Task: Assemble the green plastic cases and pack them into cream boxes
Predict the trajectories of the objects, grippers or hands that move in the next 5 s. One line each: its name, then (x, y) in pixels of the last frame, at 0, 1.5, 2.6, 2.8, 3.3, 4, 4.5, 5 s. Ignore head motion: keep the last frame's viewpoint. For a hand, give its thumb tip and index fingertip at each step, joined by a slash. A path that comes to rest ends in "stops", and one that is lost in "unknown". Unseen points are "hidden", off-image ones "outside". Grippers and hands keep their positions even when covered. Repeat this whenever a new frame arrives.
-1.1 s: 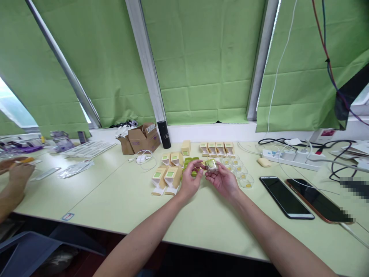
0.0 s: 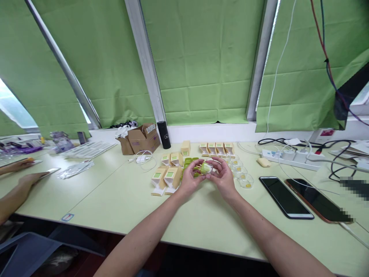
green and clear plastic case: (206, 168) (212, 186) stops
cream box with green label: (203, 148) (203, 148) (203, 147) (201, 142) (214, 149) (218, 155) (211, 163) (203, 169)
left hand: (209, 175)/(203, 161) (205, 169)/(207, 162) (201, 157)/(205, 155) (200, 150)/(205, 144) (203, 174)/(212, 164) (206, 165)/(202, 149) (204, 167)/(202, 157) (206, 175)/(201, 165)
right hand: (205, 174)/(213, 159) (223, 161)/(223, 159) (223, 161)/(221, 159) (223, 161)/(221, 159) (222, 156)/(225, 155) (219, 163)/(230, 150) (216, 170)/(222, 152) (219, 168)/(221, 154)

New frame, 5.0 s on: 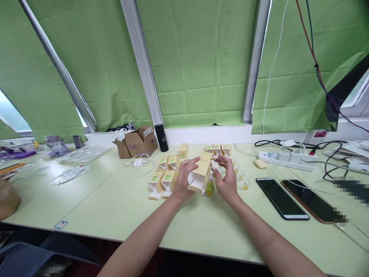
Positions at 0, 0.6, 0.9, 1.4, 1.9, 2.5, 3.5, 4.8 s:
cream box with green label: (200, 172) (190, 161) (191, 157) (201, 165) (205, 164) (202, 166) (206, 164) (201, 164)
left hand: (204, 179)/(198, 168) (196, 169)/(184, 156) (192, 164)/(190, 153) (198, 167)/(190, 155) (198, 168)/(193, 157) (202, 170)/(199, 161) (202, 176)/(202, 158) (200, 170)/(196, 162)
right hand: (216, 170)/(218, 157) (215, 170)/(217, 158) (214, 170)/(214, 159) (210, 175)/(206, 163) (211, 172)/(209, 161) (208, 172)/(206, 160) (209, 167)/(210, 160) (205, 174)/(205, 164)

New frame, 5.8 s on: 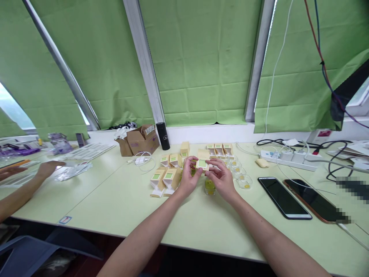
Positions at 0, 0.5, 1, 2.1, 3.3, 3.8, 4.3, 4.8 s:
green and clear plastic case: (210, 187) (210, 187) (210, 187) (209, 185) (215, 185) (216, 185) (216, 185) (218, 165)
cream box with green label: (203, 162) (203, 162) (205, 159) (198, 168) (204, 182) (204, 185) (204, 191) (205, 191)
left hand: (203, 168)/(197, 160) (202, 166)/(198, 160) (200, 166)/(198, 159) (197, 173)/(195, 162) (199, 181)/(201, 179) (198, 170)/(200, 169) (199, 176)/(201, 168) (197, 180)/(201, 168)
right hand: (206, 171)/(206, 163) (207, 169)/(206, 163) (204, 173)/(203, 164) (208, 185)/(208, 181) (217, 190)/(216, 184) (217, 191)/(215, 184) (218, 190)/(215, 184) (220, 169)/(219, 160)

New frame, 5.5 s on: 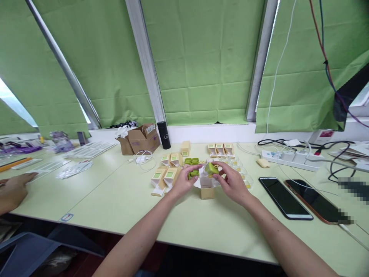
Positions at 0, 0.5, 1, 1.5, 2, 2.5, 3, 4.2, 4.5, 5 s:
green and clear plastic case: (211, 169) (208, 178) (206, 182) (205, 182) stops
right hand: (215, 174)/(212, 164) (210, 182)/(210, 175) (209, 186)/(208, 182) (210, 182)/(207, 185) (209, 180)/(207, 183) (208, 181)/(205, 183) (215, 177)/(210, 174) (216, 178)/(214, 169) (215, 177)/(214, 169) (210, 176)/(212, 170)

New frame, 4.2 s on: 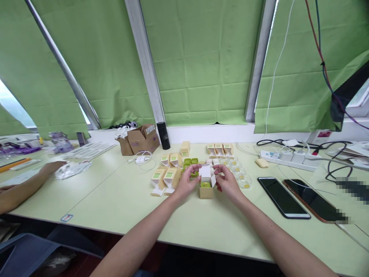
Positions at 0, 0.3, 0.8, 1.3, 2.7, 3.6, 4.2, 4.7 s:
left hand: (202, 176)/(201, 168) (204, 177)/(201, 168) (204, 179)/(201, 168) (203, 179)/(201, 169) (203, 180)/(203, 178) (202, 184)/(201, 184) stops
right hand: (216, 178)/(213, 169) (214, 177)/(213, 169) (209, 176)/(211, 170) (207, 179)/(209, 172) (211, 178)/(210, 173) (211, 185)/(211, 185) stops

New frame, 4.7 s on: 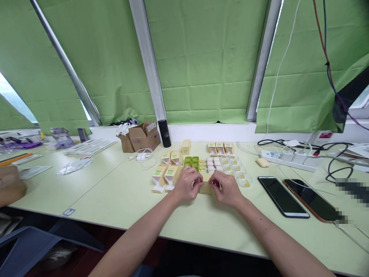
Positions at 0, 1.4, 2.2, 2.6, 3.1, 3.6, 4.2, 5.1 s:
cream box with green label: (206, 185) (205, 183) (206, 181) (207, 181) (209, 181) (202, 153) (195, 148) hidden
left hand: (202, 183)/(201, 185) (193, 175)/(198, 176) (195, 177)/(199, 181) (200, 174)/(200, 171) (208, 184)/(215, 170) (200, 157)/(207, 147) (195, 149)/(199, 140) (202, 158)/(200, 151)
right hand: (213, 185)/(211, 186) (215, 181)/(212, 175) (217, 178)/(212, 170) (221, 173)/(218, 171) (220, 175)/(216, 176) (217, 174)/(215, 175) (212, 181)/(209, 182) (209, 186)/(205, 185)

